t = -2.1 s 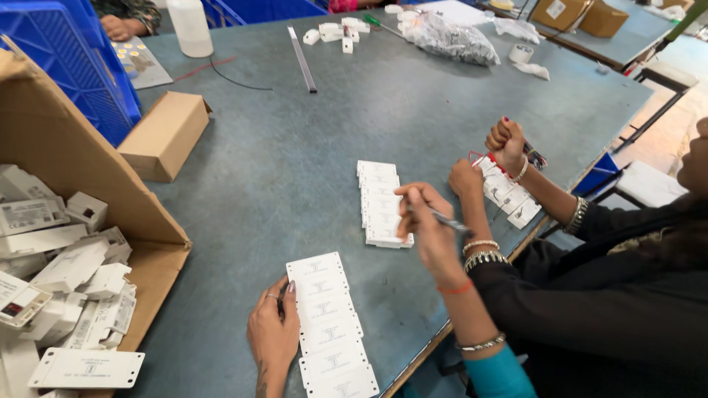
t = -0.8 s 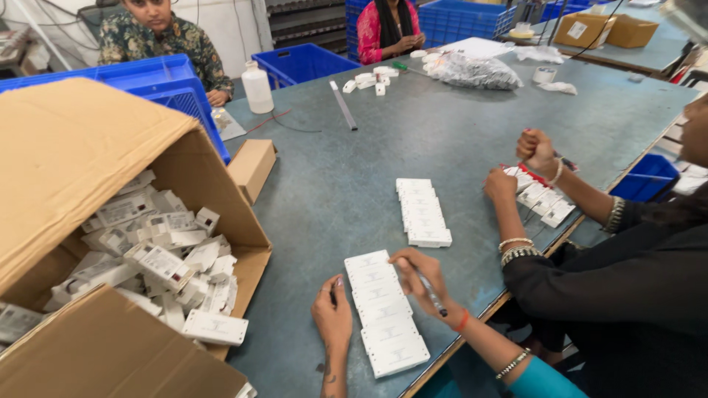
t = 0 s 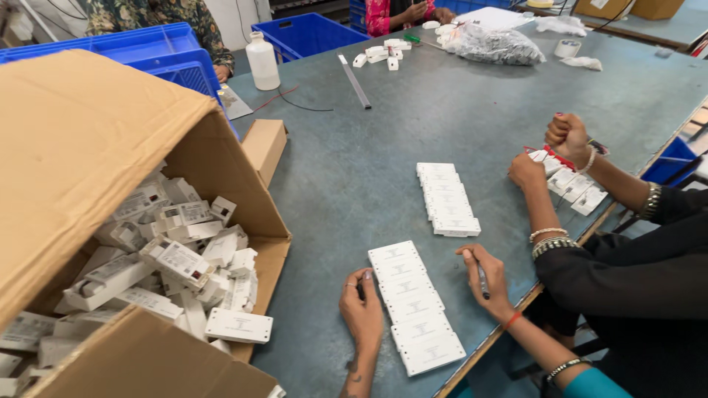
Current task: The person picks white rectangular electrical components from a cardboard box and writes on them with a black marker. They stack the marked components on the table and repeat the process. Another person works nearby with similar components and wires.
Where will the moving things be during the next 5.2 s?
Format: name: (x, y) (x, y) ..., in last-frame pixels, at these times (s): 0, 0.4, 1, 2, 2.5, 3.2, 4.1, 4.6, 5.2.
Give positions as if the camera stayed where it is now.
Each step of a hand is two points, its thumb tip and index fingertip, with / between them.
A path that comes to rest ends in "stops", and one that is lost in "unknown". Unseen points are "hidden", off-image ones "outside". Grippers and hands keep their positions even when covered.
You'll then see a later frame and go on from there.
black marker pen: (481, 276) (485, 286) (402, 257) (417, 219) (474, 242) (462, 325) (463, 324) (465, 324) (453, 321)
black marker cap: (361, 290) (356, 291) hidden (368, 260) hidden hidden hidden hidden hidden
row of white rectangular electrical components: (414, 305) (414, 305) (412, 306) (414, 296) (416, 296) (410, 287) stops
left hand: (367, 274)/(369, 272) (363, 279)/(366, 275) (407, 370)/(376, 337) (352, 243)/(360, 235) (413, 352)/(393, 324) (432, 363)/(386, 313) (429, 356)/(387, 310) (428, 356)/(386, 307) (424, 355)/(393, 309)
right hand: (466, 250)/(459, 253) (462, 253)/(453, 255) (382, 238)/(373, 236) (398, 212)/(388, 214) (450, 224)/(425, 223) (426, 336)/(424, 331) (429, 339)/(427, 333) (433, 341)/(433, 336) (428, 345)/(432, 336)

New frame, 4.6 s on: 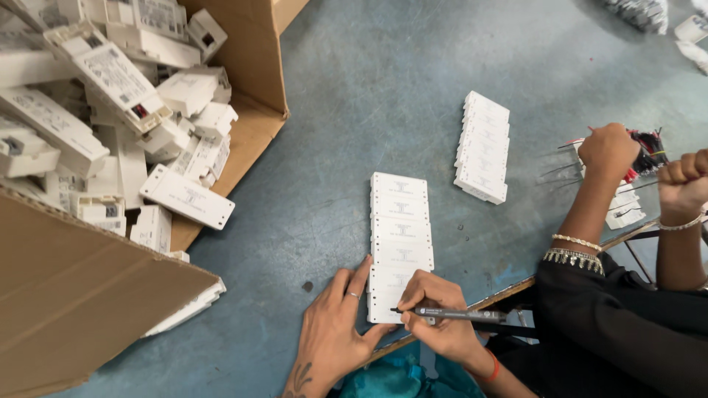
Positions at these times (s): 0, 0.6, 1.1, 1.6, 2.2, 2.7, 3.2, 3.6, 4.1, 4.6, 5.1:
black marker pen: (449, 314) (438, 306) stops
left hand: (392, 328)/(368, 258) (388, 325)/(375, 263) (387, 329)/(374, 264) (382, 332)/(376, 262) stops
right hand: (405, 315)/(407, 310) (397, 317)/(406, 311) (395, 317)/(403, 311) stops

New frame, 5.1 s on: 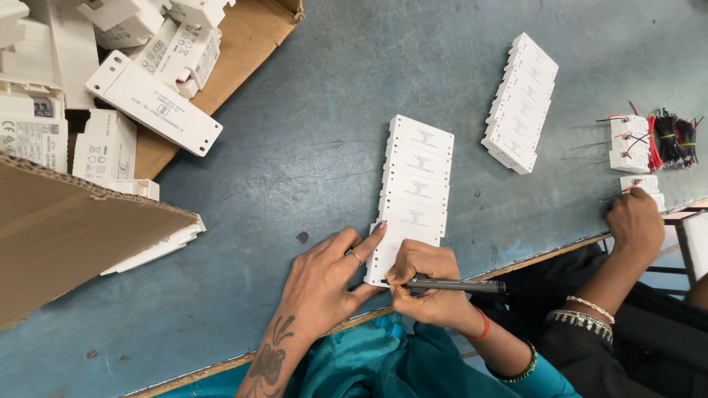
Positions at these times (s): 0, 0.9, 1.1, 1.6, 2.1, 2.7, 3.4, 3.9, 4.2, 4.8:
black marker pen: (445, 284) (448, 285) (446, 283) (445, 280) (446, 279) (463, 246) (446, 243) stops
left hand: (378, 292)/(383, 223) (380, 293)/(385, 221) (380, 293)/(385, 221) (379, 291)/(385, 221) (379, 292)/(384, 222) (368, 254)/(365, 227) (376, 234)/(357, 244) stops
right hand: (394, 284)/(405, 283) (394, 279)/(407, 280) (394, 278)/(404, 278) (393, 275)/(402, 275) (394, 274)/(405, 273) (413, 245)/(417, 244) (399, 244)/(409, 241) (400, 242)/(408, 239) (400, 241)/(410, 240) (402, 237)/(411, 236)

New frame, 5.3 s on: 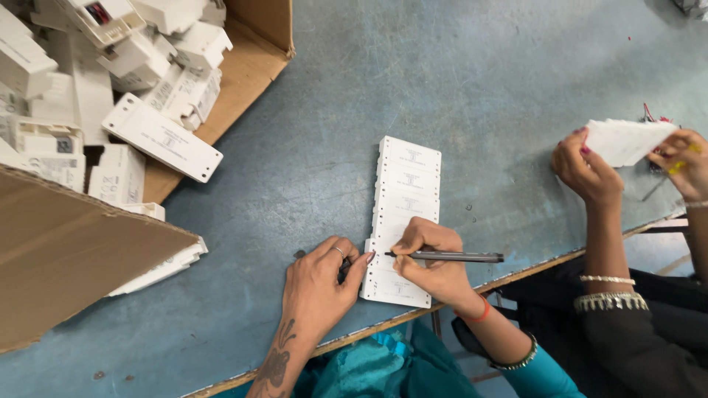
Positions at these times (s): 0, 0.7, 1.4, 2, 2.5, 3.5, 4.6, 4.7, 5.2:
black marker pen: (445, 255) (438, 252) (448, 246) (444, 231) (441, 236) (438, 234) (456, 220) (449, 218) (441, 224)
black marker cap: (344, 269) (344, 260) (340, 259) (352, 240) stops
left hand: (369, 257)/(351, 267) (369, 248)/(351, 262) (366, 245)/(350, 259) (375, 227)/(359, 242) stops
right hand: (398, 260)/(407, 257) (394, 257)/(404, 255) (404, 252)/(411, 251) (401, 241)/(408, 238) (399, 242)/(407, 239) (398, 239)/(403, 237) (408, 232)/(418, 231) (406, 230)/(415, 229) (402, 232)/(409, 231)

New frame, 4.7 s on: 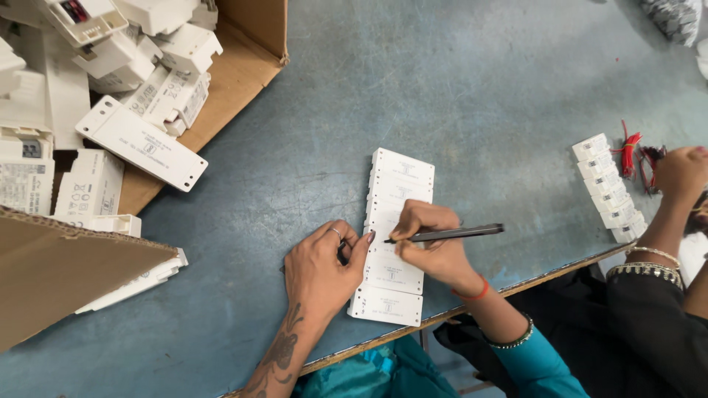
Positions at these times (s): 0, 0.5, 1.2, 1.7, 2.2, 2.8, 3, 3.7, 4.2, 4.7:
black marker pen: (445, 233) (436, 239) (436, 238) (436, 236) (446, 219) (437, 219) (436, 219) (439, 219) stops
black marker cap: (342, 250) (343, 253) (344, 250) (343, 250) (342, 235) stops
left hand: (368, 238)/(351, 253) (369, 240)/(352, 252) (368, 238)/(352, 252) (368, 238)/(352, 252) (368, 223)/(354, 239) stops
right hand: (400, 244)/(410, 243) (396, 246)/(403, 246) (394, 243)/(404, 243) (394, 240)/(403, 241) (405, 223)/(409, 225) (395, 224)/(403, 225) (395, 225)/(402, 225) (396, 223)/(404, 223) stops

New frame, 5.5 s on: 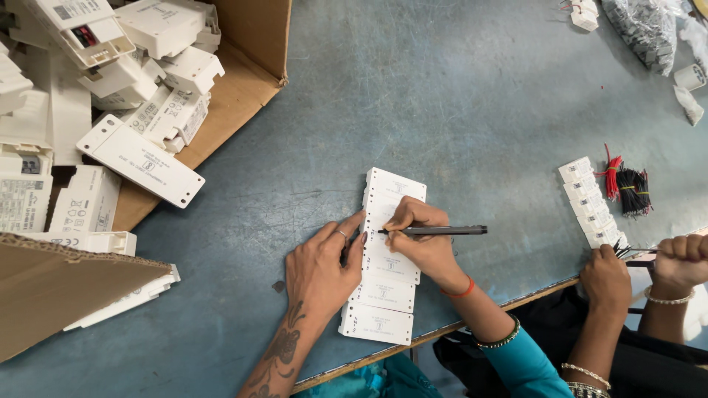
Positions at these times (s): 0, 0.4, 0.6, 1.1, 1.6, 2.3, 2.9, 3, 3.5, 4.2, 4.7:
black marker pen: (433, 230) (437, 206) (431, 208) stops
right hand: (392, 236)/(400, 235) (394, 211)/(396, 211) (389, 215)/(394, 215) (389, 214)/(395, 215) (389, 214)/(395, 217) (390, 215)/(397, 217) (391, 214)/(398, 216) stops

